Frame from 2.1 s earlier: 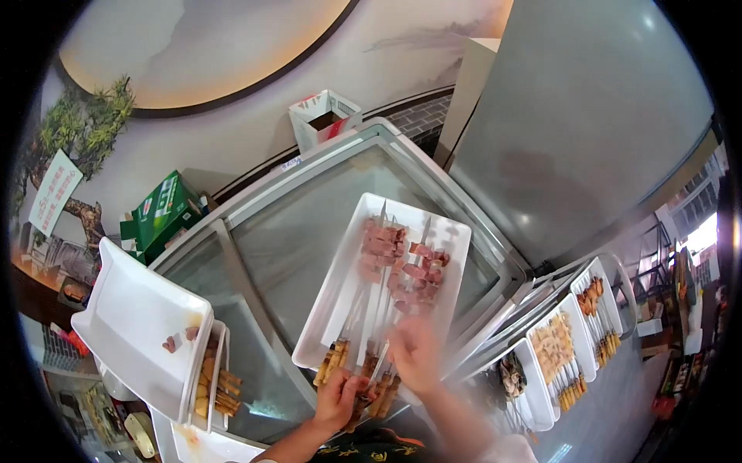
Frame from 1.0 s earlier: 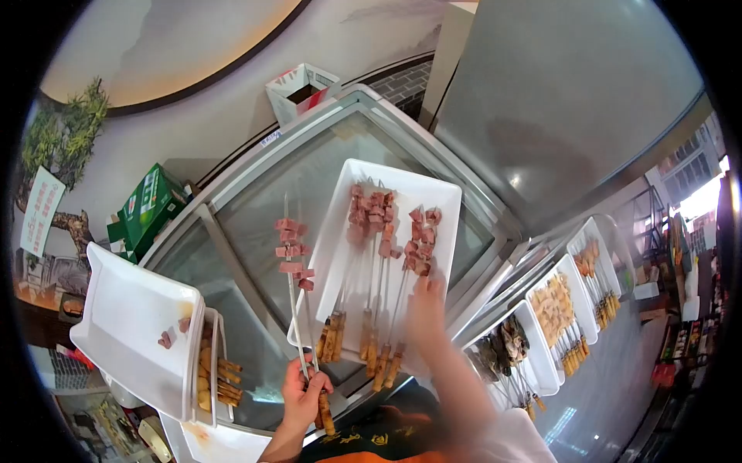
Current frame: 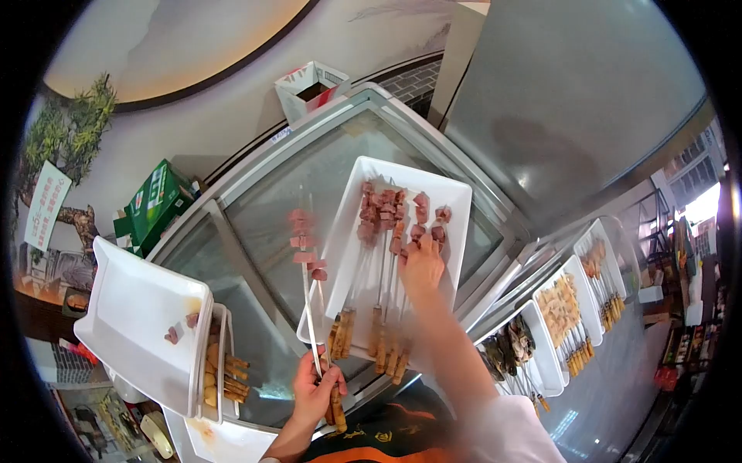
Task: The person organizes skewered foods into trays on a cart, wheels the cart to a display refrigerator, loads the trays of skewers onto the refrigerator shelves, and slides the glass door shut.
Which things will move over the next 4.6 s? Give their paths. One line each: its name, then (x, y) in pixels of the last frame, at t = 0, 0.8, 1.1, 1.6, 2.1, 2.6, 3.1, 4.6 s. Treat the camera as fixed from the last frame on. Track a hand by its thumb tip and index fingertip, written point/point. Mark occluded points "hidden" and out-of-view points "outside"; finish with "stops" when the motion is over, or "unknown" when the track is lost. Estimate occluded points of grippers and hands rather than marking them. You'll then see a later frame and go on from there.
bunch of wooden-handled meat skewers: (312, 307) (306, 305) (299, 304) (296, 292) (334, 315) (327, 326) (295, 320) (283, 313)
wooden-handled meat skewer: (388, 272) (389, 270) (396, 273) (422, 293) (373, 299) (342, 319) (315, 319) (303, 309)
wooden-handled meat skewer: hidden hidden hidden (376, 278) (376, 278) (376, 278) (376, 278) (426, 269)
left hand: (335, 368)/(328, 351) (333, 349)/(327, 337) (329, 352)/(323, 340) (327, 352)/(319, 338) (354, 378)/(346, 355) (357, 387)/(338, 366) (330, 385)/(312, 365) (318, 375)/(304, 362)
right hand: (411, 258)/(414, 256) (385, 270)/(388, 258) (398, 285)/(404, 278) (410, 387)/(414, 381) (363, 354)/(372, 348) (358, 321)/(367, 309) (391, 268)/(403, 267) (391, 322)/(407, 318)

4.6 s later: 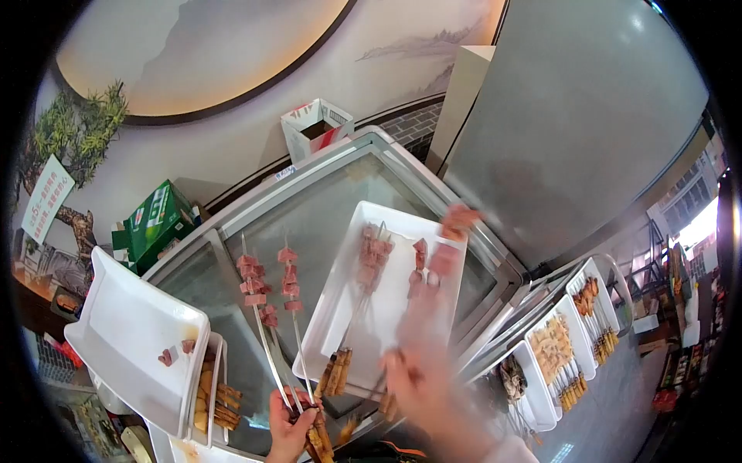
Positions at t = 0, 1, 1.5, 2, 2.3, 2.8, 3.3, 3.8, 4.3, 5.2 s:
bunch of wooden-handled meat skewers: (279, 347) (273, 351) (270, 351) (269, 348) (272, 349) (267, 351) (265, 350) (265, 350) (264, 352) (265, 357)
wooden-handled meat skewer: (299, 345) (289, 348) (287, 348) (285, 346) (290, 346) (283, 350) (281, 348) (282, 347) (280, 351) (280, 354)
wooden-handled meat skewer: (420, 313) (384, 326) (384, 326) (384, 326) (384, 326) (384, 326) (384, 326) (384, 326) hidden hidden
wooden-handled meat skewer: hidden (357, 314) (360, 310) (411, 320) stops
wooden-handled meat skewer: hidden hidden hidden (357, 317) (357, 317) (357, 317) (357, 317) (358, 314) (368, 322) (370, 328)
left hand: (312, 409)/(298, 395) (305, 410)/(288, 394) (303, 409)/(285, 393) (301, 409)/(284, 392) (303, 410)/(286, 393) (298, 411)/(281, 395) (297, 410)/(278, 394) (297, 409)/(280, 394) (296, 412)/(278, 397) (298, 418)/(279, 402)
right hand: (385, 361)/(400, 357) (377, 303)/(380, 282) (356, 301)/(368, 276) (411, 308)/(430, 291) (418, 310)/(432, 289) (367, 303)/(373, 283) (361, 288)/(366, 270) (353, 304)/(362, 287) (357, 309)/(369, 301) (351, 326)/(356, 318)

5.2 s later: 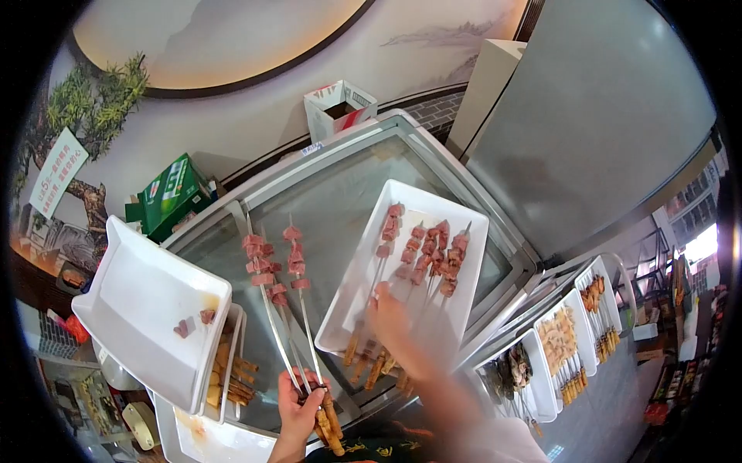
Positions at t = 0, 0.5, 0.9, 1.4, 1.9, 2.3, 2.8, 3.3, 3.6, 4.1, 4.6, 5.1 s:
bunch of wooden-handled meat skewers: (291, 328) (293, 339) (206, 383) (133, 372) (105, 390) (80, 410) (122, 378) (146, 346) (146, 339) (153, 342) stops
white tray with meat scraps: (153, 314) (153, 314) (153, 314) (146, 316) (145, 314) (146, 322) (136, 330) (145, 350) stops
wooden-handled meat skewer: (307, 324) (311, 339) (212, 381) (130, 375) (99, 396) hidden (120, 385) (147, 345) (149, 336) (157, 342) stops
left hand: (321, 391)/(303, 374) (326, 399)/(309, 382) (253, 427)/(235, 410) (160, 386)/(149, 371) (137, 409)/(123, 391) (110, 426)/(94, 403) (143, 383)/(133, 370) (165, 350)/(150, 343) (159, 348)/(140, 340) (163, 359)/(145, 350) (151, 368)/(143, 361) (152, 365)/(145, 357)
right hand: (374, 300)/(380, 293) (374, 298)/(380, 288) (309, 292)/(315, 289) (203, 289)/(199, 274) (193, 280)/(203, 273) (218, 285)/(225, 280) (184, 279)/(194, 273) (258, 288)/(257, 267) (454, 319)/(472, 305) (455, 329)/(464, 329) (469, 326)/(474, 324) (482, 328)/(482, 325)

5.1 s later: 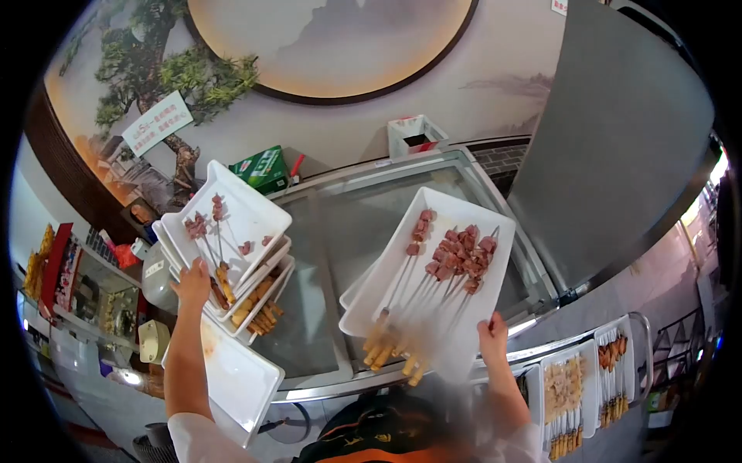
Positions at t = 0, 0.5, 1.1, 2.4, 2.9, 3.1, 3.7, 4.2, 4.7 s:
white tray of meat skewers: (432, 281) (436, 303) outside outside (519, 449) (496, 438) hidden hidden hidden
left hand: (205, 265)/(201, 261) (218, 258)/(214, 246) outside outside outside outside outside (217, 319)/(200, 307) (201, 261)/(195, 269)
right hand: (481, 324)/(483, 322) (484, 360)/(483, 353) outside outside outside (520, 439)/(522, 435) (507, 403)/(511, 400) (441, 298)/(443, 291) (280, 180)/(280, 187)

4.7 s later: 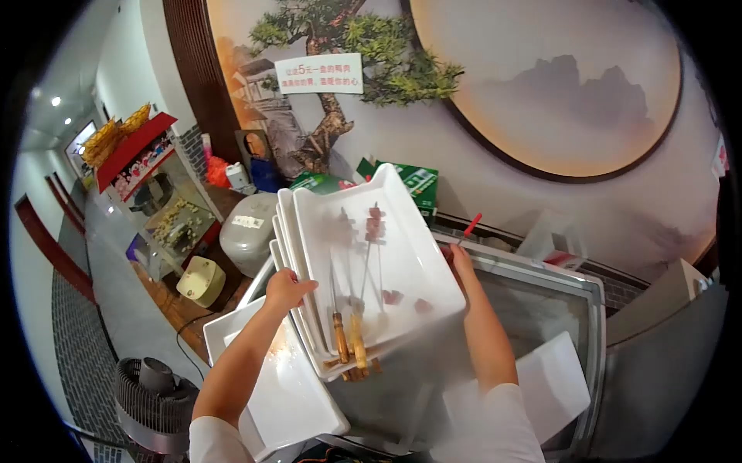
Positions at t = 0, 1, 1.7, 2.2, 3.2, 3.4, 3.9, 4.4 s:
white tray with meat scraps: (377, 260) (383, 257) (382, 263) (266, 231) (277, 253) (282, 261) (285, 280) (203, 235)
bunch of red-handled skewers: hidden hidden hidden (446, 248) (446, 248) (446, 248) (446, 248) (379, 259)
left hand: (312, 284)/(298, 284) (303, 276)/(297, 262) (300, 273)/(302, 270) (203, 244)/(201, 250) (223, 271)/(224, 273) (225, 274)/(227, 280) (230, 287)/(227, 292) (186, 327)/(187, 332)
right hand: (449, 242)/(443, 246) (424, 236)/(411, 241) (409, 240)/(399, 239) (376, 251)/(372, 247) (376, 222)/(346, 219) (380, 231)/(352, 227) (345, 226)/(323, 230) (348, 259)/(345, 266)

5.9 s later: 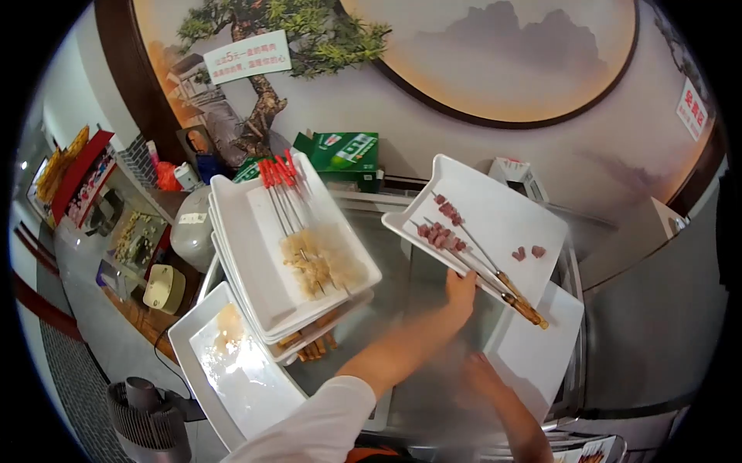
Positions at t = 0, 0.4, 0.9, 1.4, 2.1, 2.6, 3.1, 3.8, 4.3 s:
white tray with meat scraps: (487, 235) (458, 242) (452, 244) stops
white plastic tray: (292, 245) (292, 245) (292, 245) (292, 245) (292, 245) (292, 245) (304, 245) (267, 225) (215, 369)
bunch of red-handled skewers: (297, 226) (297, 226) (297, 226) (284, 221) (229, 245) (238, 302) (272, 308) (102, 338) (80, 400)
left hand: (473, 272)/(465, 265) (456, 280)/(452, 279) (449, 304)/(450, 306) (408, 399)/(406, 394) (162, 287)/(157, 218) (234, 364)/(237, 354) (260, 384)/(262, 372) (129, 450)/(117, 417) unknown
right hand: (458, 380)/(466, 380) (414, 344)/(411, 337) (311, 216)/(316, 208) (275, 222)/(295, 202) (215, 269)/(204, 250) (244, 322)/(226, 314) (342, 231)/(351, 219) (278, 177)/(282, 167) (214, 339)/(215, 328)

